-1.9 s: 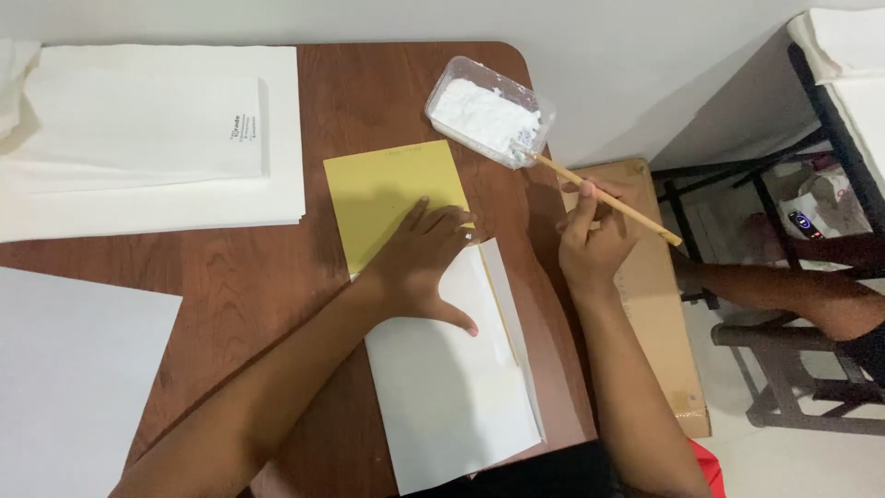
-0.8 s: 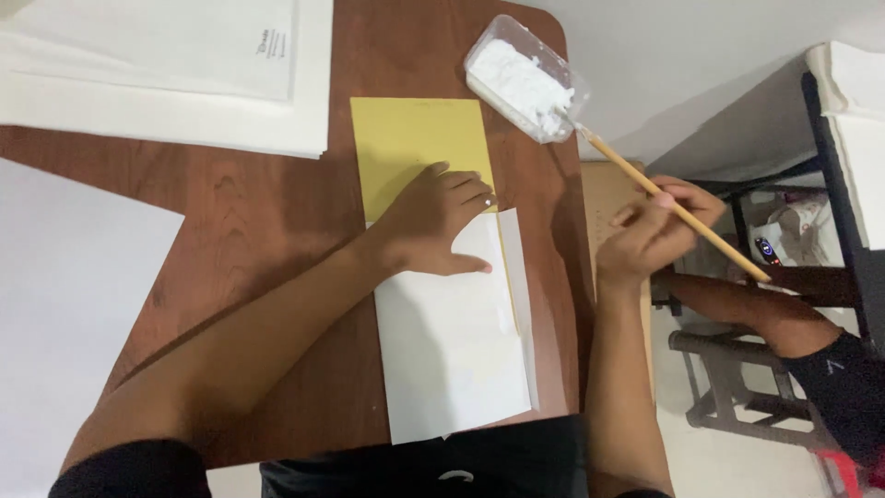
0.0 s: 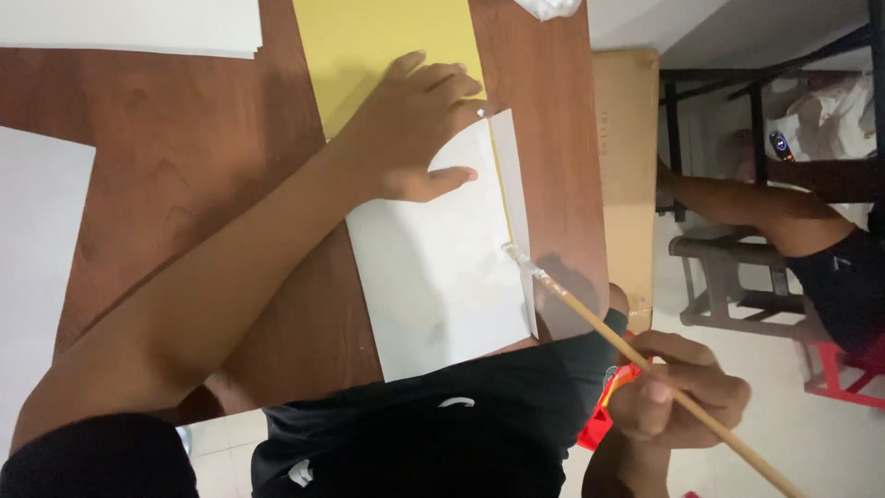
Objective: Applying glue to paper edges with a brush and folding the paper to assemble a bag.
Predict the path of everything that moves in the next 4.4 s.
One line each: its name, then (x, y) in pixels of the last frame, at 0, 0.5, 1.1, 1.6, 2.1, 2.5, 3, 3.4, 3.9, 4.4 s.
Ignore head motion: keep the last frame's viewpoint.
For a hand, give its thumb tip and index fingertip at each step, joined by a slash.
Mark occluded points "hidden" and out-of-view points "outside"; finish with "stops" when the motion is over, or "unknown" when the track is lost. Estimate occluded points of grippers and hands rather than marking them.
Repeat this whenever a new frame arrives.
wooden glue brush: (655, 373) (656, 391) (671, 387) (684, 383) (689, 372) (701, 386) (693, 408) (686, 393) (682, 381) (682, 386)
left hand: (467, 177)/(474, 115) (467, 284)/(507, 127) (468, 292)/(511, 125) stops
right hand: (657, 373)/(645, 372) (660, 394)/(649, 384) (677, 385)/(661, 385) (678, 371)/(666, 362) (669, 359)/(650, 349) (696, 381)/(677, 372) (667, 387)/(657, 381) (656, 363)/(650, 364) (655, 356)/(635, 363) (661, 366)/(636, 365)

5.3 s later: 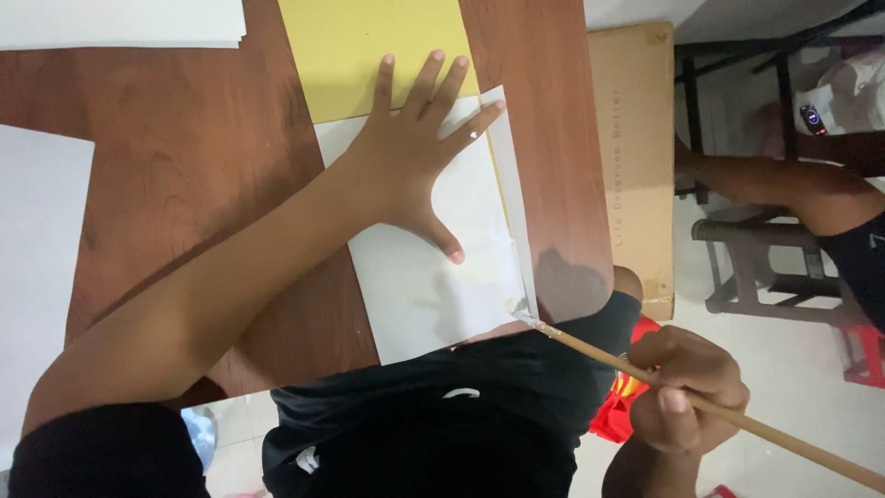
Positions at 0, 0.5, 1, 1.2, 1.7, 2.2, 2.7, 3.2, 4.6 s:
wooden glue brush: (698, 403) (623, 402) (644, 414) (665, 435) (669, 430) (660, 311) (591, 201) (706, 214) outside
yellow card template: (378, 48) (378, 48) (378, 48) (378, 48) (373, 37) (378, 28) stops
left hand: (461, 273)/(497, 103) (455, 273)/(492, 102) (456, 270)/(495, 100) (460, 271)/(498, 103) (462, 271)/(478, 83) (464, 266)/(436, 97) stops
right hand: (668, 382)/(657, 379) (636, 420)/(623, 402) (638, 416)/(615, 397) (674, 436)/(642, 436) (667, 421)/(636, 433) (633, 288)/(612, 277) (571, 176)/(569, 185) (754, 223)/(709, 209) outside

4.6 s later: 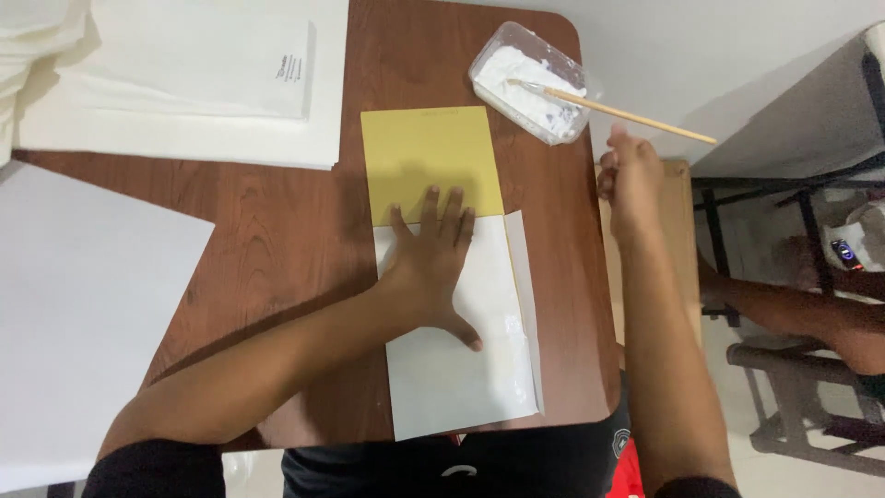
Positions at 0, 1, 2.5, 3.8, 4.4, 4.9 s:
left hand: (473, 354)/(469, 216) (485, 306)/(483, 226) (481, 305)/(489, 228) (491, 272)/(495, 231) (486, 263)/(492, 230) (485, 264)/(494, 231)
right hand: (619, 126)/(614, 145) (533, 291)/(514, 250) (510, 285)/(508, 267) (515, 299)/(504, 279) (498, 402)/(508, 336) (487, 453)/(507, 373)

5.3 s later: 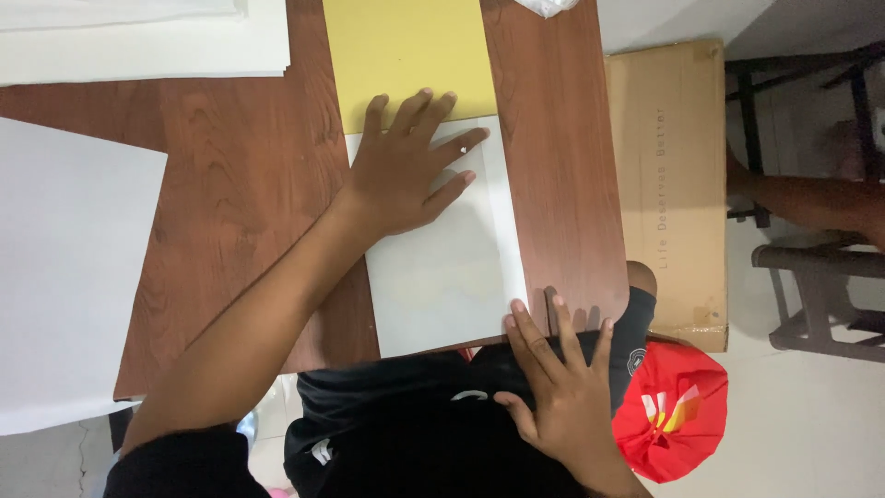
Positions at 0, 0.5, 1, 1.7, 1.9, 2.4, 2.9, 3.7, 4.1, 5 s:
white folded paper bag: (438, 235) (442, 235) (448, 232) (447, 238) (448, 240) (436, 265) (429, 263) (430, 272) (424, 266) (430, 274)
left hand: (468, 170)/(479, 133) (471, 178)/(485, 128) (444, 358)/(464, 292) (413, 317)/(454, 284) (413, 311)/(458, 276) (402, 311)/(444, 239) (451, 320)/(457, 249) (438, 280)/(437, 272) (433, 264)/(424, 268) (423, 253)/(400, 265)
right hand: (491, 389)/(506, 319) (549, 384)/(537, 336) (534, 337)/(544, 311) (507, 345)/(516, 314) (509, 342)/(518, 309) (499, 341)/(494, 299) (466, 291)/(464, 283) (465, 286)/(473, 287) (462, 275)/(470, 270) (460, 276)/(478, 277)

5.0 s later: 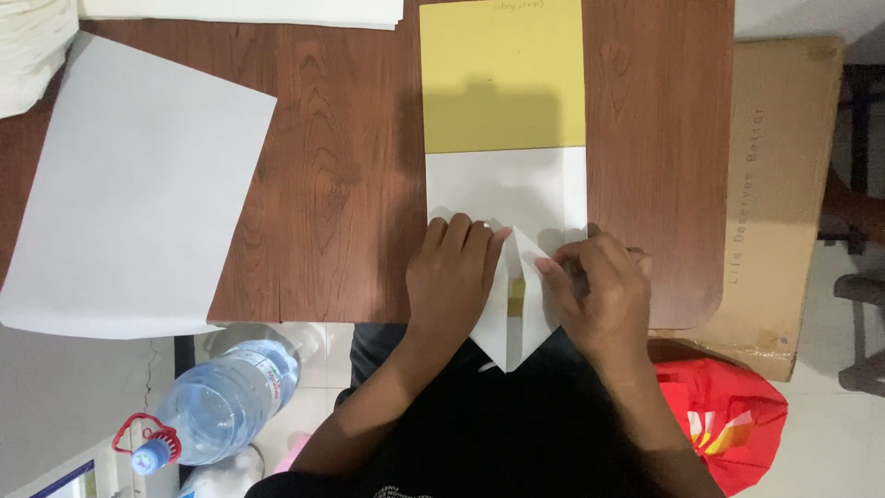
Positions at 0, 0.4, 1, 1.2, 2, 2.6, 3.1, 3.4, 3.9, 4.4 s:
yellow card template: (503, 73) (503, 73) (503, 73) (503, 73) (503, 73) (503, 73) (503, 73) (503, 73) (503, 73) (535, 74)
left hand: (506, 228)/(481, 236) (510, 236)/(492, 240) (512, 220)/(497, 225) (512, 218)/(497, 217) (545, 300)/(503, 287) (529, 306)/(524, 312) (536, 293)/(522, 301) (533, 297)/(519, 307) (526, 298)/(516, 303) (510, 278)/(515, 270)
right hand: (540, 255)/(557, 259) (553, 270)/(559, 266) (573, 270)/(575, 272) (575, 266)/(574, 270) (576, 280)/(572, 276) (580, 281)/(572, 281) (570, 286)/(568, 283) (560, 297)/(560, 287) stops

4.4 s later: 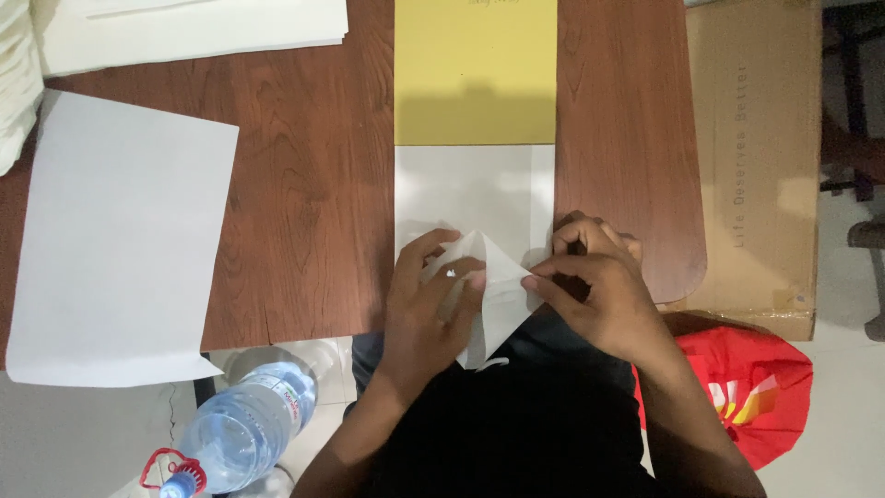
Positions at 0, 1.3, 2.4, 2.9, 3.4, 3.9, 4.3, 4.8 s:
white folded paper bag: (474, 246) (467, 229) (469, 213) (469, 221) (464, 229) stops
yellow card template: (476, 68) (446, 64) (442, 50) (434, 41) (422, 48) stops
left hand: (480, 273)/(484, 264) (465, 285)/(462, 212) (477, 325)/(463, 183) (438, 256)/(456, 186) (420, 266)/(446, 187) (422, 257)/(442, 188) (429, 243)/(443, 185) (424, 234)/(447, 201)
right hand: (532, 283)/(532, 278) (486, 281)/(487, 234) (481, 320)/(489, 208) (559, 194)/(566, 136) outside outside outside outside

